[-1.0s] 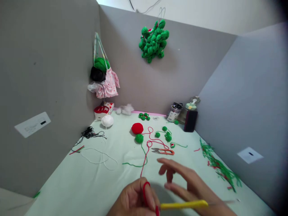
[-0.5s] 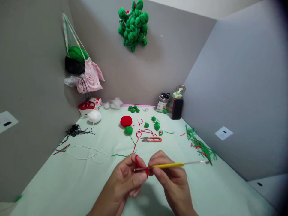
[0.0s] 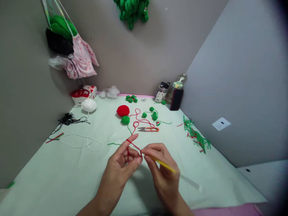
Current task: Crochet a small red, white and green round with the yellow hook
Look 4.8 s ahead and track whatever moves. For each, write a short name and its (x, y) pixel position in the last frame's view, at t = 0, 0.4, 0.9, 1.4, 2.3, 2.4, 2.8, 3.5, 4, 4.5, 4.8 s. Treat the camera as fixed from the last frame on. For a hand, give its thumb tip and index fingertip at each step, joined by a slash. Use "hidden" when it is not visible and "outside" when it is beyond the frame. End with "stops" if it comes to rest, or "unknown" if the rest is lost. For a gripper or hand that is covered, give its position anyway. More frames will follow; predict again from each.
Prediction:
yellow crochet hook: (166, 166) (165, 150) (152, 192) (170, 160) (170, 158) (170, 164) (173, 152) (173, 154) (174, 154) (166, 178) (172, 166)
small red crochet piece: (141, 157) (141, 156) (143, 159) (143, 158) (143, 156) (145, 158) (142, 155) (143, 162) (144, 157) (145, 162) (143, 156)
left hand: (142, 153)/(136, 135) (143, 153)/(142, 141) (143, 154)/(143, 142) (144, 155)/(141, 142) (144, 153)/(144, 143) (146, 154)/(144, 142) (143, 152)/(142, 143) (144, 154)/(143, 142) (146, 156)/(145, 144) (145, 154)/(145, 144) (145, 155)/(142, 141)
right hand: (146, 155)/(140, 151) (154, 150)/(147, 151) (146, 168)/(136, 160) (151, 157)/(144, 156) (152, 154)/(145, 154) (149, 158)/(142, 155) (159, 152)/(152, 152) (158, 155)/(150, 155) (159, 155)/(152, 157) (152, 161)/(144, 157) (152, 158)/(145, 156)

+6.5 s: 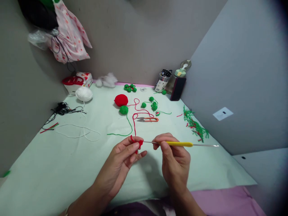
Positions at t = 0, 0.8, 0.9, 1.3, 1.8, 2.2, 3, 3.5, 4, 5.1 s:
yellow crochet hook: (179, 144) (178, 146) (178, 146) (177, 146) (175, 145) (178, 149) (173, 158) (174, 143) (170, 141) (172, 152)
left hand: (141, 141)/(140, 140) (141, 142)/(138, 141) (141, 142)/(138, 142) (141, 141)/(138, 142) (142, 142)/(139, 143) (142, 142)/(140, 144) (144, 144)/(140, 135) (142, 144)/(141, 132) stops
right hand: (161, 140)/(156, 141) (160, 142)/(154, 143) (160, 142)/(154, 143) (159, 143)/(154, 144) (158, 143)/(153, 144) (158, 144)/(152, 146) (151, 149)/(146, 147) (158, 142)/(151, 143) (155, 142)/(150, 143) (150, 148)/(143, 147)

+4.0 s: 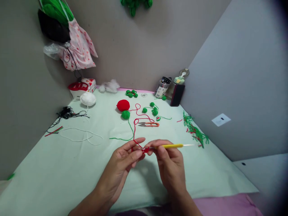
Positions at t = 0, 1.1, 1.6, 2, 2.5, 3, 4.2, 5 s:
yellow crochet hook: (171, 146) (173, 156) (180, 149) (170, 168) (168, 167) (185, 158) (181, 150) (181, 151)
left hand: (145, 148)/(145, 139) (146, 146)/(145, 138) (144, 145)/(144, 139) (147, 146)/(145, 135) (150, 149)/(143, 132) (146, 146)/(142, 133) (149, 149)/(148, 139) (149, 149)/(142, 133)
right hand: (157, 146)/(152, 147) (152, 152)/(146, 151) (164, 147)/(158, 148) (149, 154)/(143, 150) (152, 152)/(146, 149) (163, 153)/(154, 151) (164, 149)/(158, 149) (165, 149)/(159, 150)

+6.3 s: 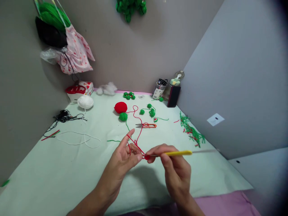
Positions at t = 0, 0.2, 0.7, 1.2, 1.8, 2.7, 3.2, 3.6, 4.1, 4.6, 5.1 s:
yellow crochet hook: (178, 154) (156, 190) (175, 155) (173, 177) (169, 181) (161, 180) (183, 157) (182, 173) (172, 168) (184, 157) (175, 157)
left hand: (144, 150)/(131, 129) (146, 152)/(135, 132) (148, 153)/(142, 135) (149, 150)/(144, 137) (148, 151)/(145, 138) (147, 151)/(141, 135) (144, 150)/(142, 139) (145, 148)/(145, 139) (148, 149)/(145, 137) (146, 148)/(144, 138) (149, 149)/(147, 139)
right hand: (161, 154)/(152, 153) (148, 164)/(139, 161) (156, 151)/(149, 151) (154, 159)/(148, 155) (155, 157)/(148, 154) (150, 158)/(144, 152) (161, 155)/(153, 153) (156, 158)/(148, 155) (151, 157)/(144, 153) (165, 151)/(161, 151) (154, 154)/(148, 152)

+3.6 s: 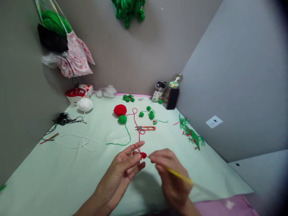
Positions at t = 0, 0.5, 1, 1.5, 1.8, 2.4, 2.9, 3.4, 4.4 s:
yellow crochet hook: (180, 176) (170, 171) (181, 160) (173, 160) (180, 162) (170, 144) (161, 140) (162, 141) (167, 161)
small red crochet piece: (144, 155) (145, 158) (143, 156) (146, 157) (143, 158) (151, 141) (148, 143) (148, 142) (145, 149)
left hand: (144, 151)/(144, 141) (146, 152)/(143, 139) (144, 151)/(143, 141) (147, 151)/(145, 142) (146, 152)/(145, 144) (154, 138)/(152, 127) (146, 137)/(144, 130) (142, 134)/(141, 129) (146, 146)/(141, 134)
right hand: (154, 161)/(146, 158) (149, 160)/(143, 156) (163, 154)/(159, 153) (152, 156)/(146, 155) (159, 156)/(154, 154) (151, 141)/(151, 138) (149, 140)/(152, 141) (150, 140)/(154, 140) (148, 150)/(149, 149)

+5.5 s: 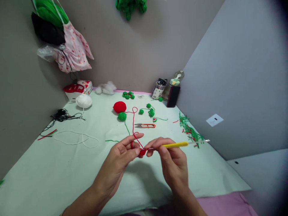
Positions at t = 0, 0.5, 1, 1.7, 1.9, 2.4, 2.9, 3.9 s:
yellow crochet hook: (174, 145) (181, 190) (176, 175) (168, 172) (177, 155) (173, 150) (173, 149) (169, 146)
right hand: (159, 145)/(152, 147) (152, 163)/(144, 160) (153, 158)/(147, 154) (150, 156)/(143, 152) (159, 150)/(154, 149) (157, 148)/(152, 148) (156, 147)/(150, 147) (156, 146)/(151, 146)

